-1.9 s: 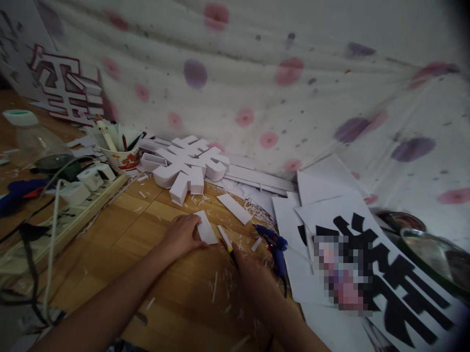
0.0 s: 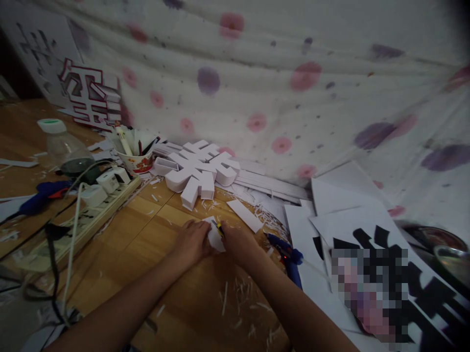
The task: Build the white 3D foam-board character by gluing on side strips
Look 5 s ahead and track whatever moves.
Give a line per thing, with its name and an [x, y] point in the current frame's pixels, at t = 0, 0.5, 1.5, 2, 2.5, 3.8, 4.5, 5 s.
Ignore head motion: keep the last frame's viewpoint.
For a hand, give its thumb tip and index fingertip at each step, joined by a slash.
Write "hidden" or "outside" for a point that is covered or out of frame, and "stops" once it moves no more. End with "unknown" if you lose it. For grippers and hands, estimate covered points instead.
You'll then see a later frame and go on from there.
small white foam-board strip: [214, 236] [215, 236] [215, 234] [214, 234] [215, 234] [229, 241] [225, 245] [222, 247]
yellow and black utility knife: [220, 228] [225, 236] [229, 243] [235, 254] hidden hidden hidden hidden
left hand: [216, 250]/[212, 232] [215, 253]/[212, 232] [216, 252]/[212, 233] [216, 253]/[212, 233] [214, 252]/[212, 232] [228, 260]/[221, 212] [226, 231]/[230, 228] [224, 228]/[229, 227]
right hand: [225, 238]/[223, 221] [230, 245]/[227, 227] [240, 258]/[232, 235] [250, 270]/[237, 245] unknown

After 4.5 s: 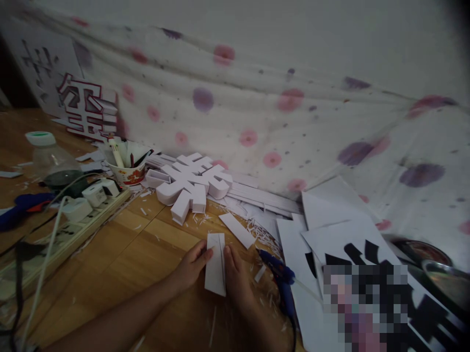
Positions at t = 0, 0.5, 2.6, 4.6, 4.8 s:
small white foam-board strip: [215, 264] [212, 266] [199, 295] [199, 250] [199, 249]
yellow and black utility knife: hidden hidden [253, 303] [233, 271] [231, 269]
right hand: [225, 245]/[216, 252] [222, 247]/[212, 253] [212, 255]/[214, 266] [232, 279]/[237, 270] [229, 279]/[230, 265]

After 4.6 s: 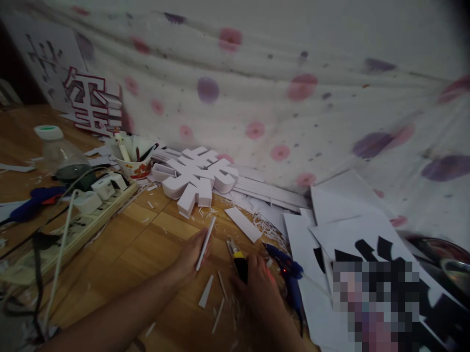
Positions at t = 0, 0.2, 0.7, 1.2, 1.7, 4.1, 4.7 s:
small white foam-board strip: [206, 243] [206, 243] [209, 247] [210, 248] [213, 250] [213, 273] [227, 263]
yellow and black utility knife: [240, 264] [238, 263] [220, 286] [220, 284] [222, 283] [242, 264] [241, 275]
left hand: [211, 227]/[211, 239] [211, 227]/[208, 242] [214, 227]/[210, 245] [214, 229]/[209, 247] [219, 236]/[212, 249] [222, 248]/[222, 258] [227, 277]/[231, 263]
right hand: [239, 272]/[244, 263] [235, 271]/[237, 258] [217, 292]/[208, 275] [213, 291]/[209, 274] [217, 287]/[213, 271] [242, 269]/[236, 258] [240, 278]/[233, 270]

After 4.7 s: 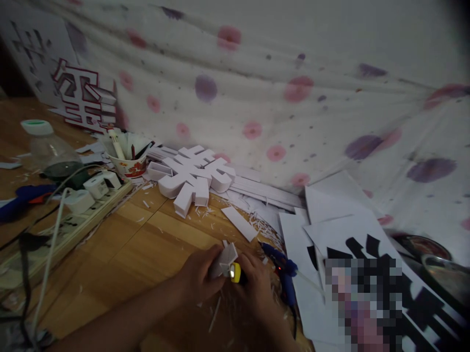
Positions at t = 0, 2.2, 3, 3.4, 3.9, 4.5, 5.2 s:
small white foam-board strip: [223, 262] [228, 293] [220, 268] stops
yellow and black utility knife: [237, 274] [246, 254] [235, 283] [235, 282] [235, 281] [235, 280] [237, 278]
left hand: [224, 276]/[227, 262] [214, 299]/[224, 288] [223, 280]/[230, 258] [223, 279]/[229, 260] [226, 278]/[230, 264] [223, 279]/[227, 271] [220, 282]/[226, 269]
right hand: [237, 276]/[229, 268] [243, 260]/[237, 256] [233, 277]/[231, 278] [231, 274]/[229, 277] [231, 273]/[228, 274] [234, 273]/[230, 275] [235, 273]/[232, 274]

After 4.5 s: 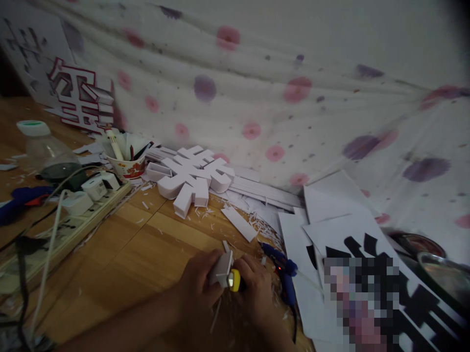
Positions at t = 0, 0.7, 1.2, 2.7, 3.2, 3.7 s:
small white foam-board strip: [221, 269] [221, 270] [222, 270] [222, 272] [230, 291] [221, 266]
yellow and black utility knife: [236, 281] [238, 278] [240, 276] [241, 270] [253, 256] [238, 256]
left hand: [224, 280]/[227, 272] [221, 283]/[227, 270] [219, 283]/[226, 274] [217, 284]/[226, 275] [219, 294]/[228, 282] [216, 275]/[227, 255]
right hand: [235, 274]/[230, 276] [235, 273]/[233, 275] [237, 271]/[234, 273] [241, 271]/[236, 269] [246, 257]/[242, 254] [234, 257]/[238, 256]

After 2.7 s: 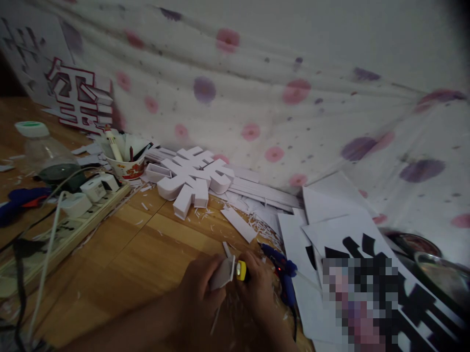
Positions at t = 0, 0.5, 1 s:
small white foam-board strip: [222, 274] [231, 292] [222, 267]
yellow and black utility knife: [242, 271] [253, 257] [238, 257]
left hand: [217, 286]/[226, 276] [219, 296]/[229, 284] [217, 276]/[227, 256]
right hand: [241, 272]/[237, 270] [246, 258]/[242, 255] [234, 258]/[238, 257]

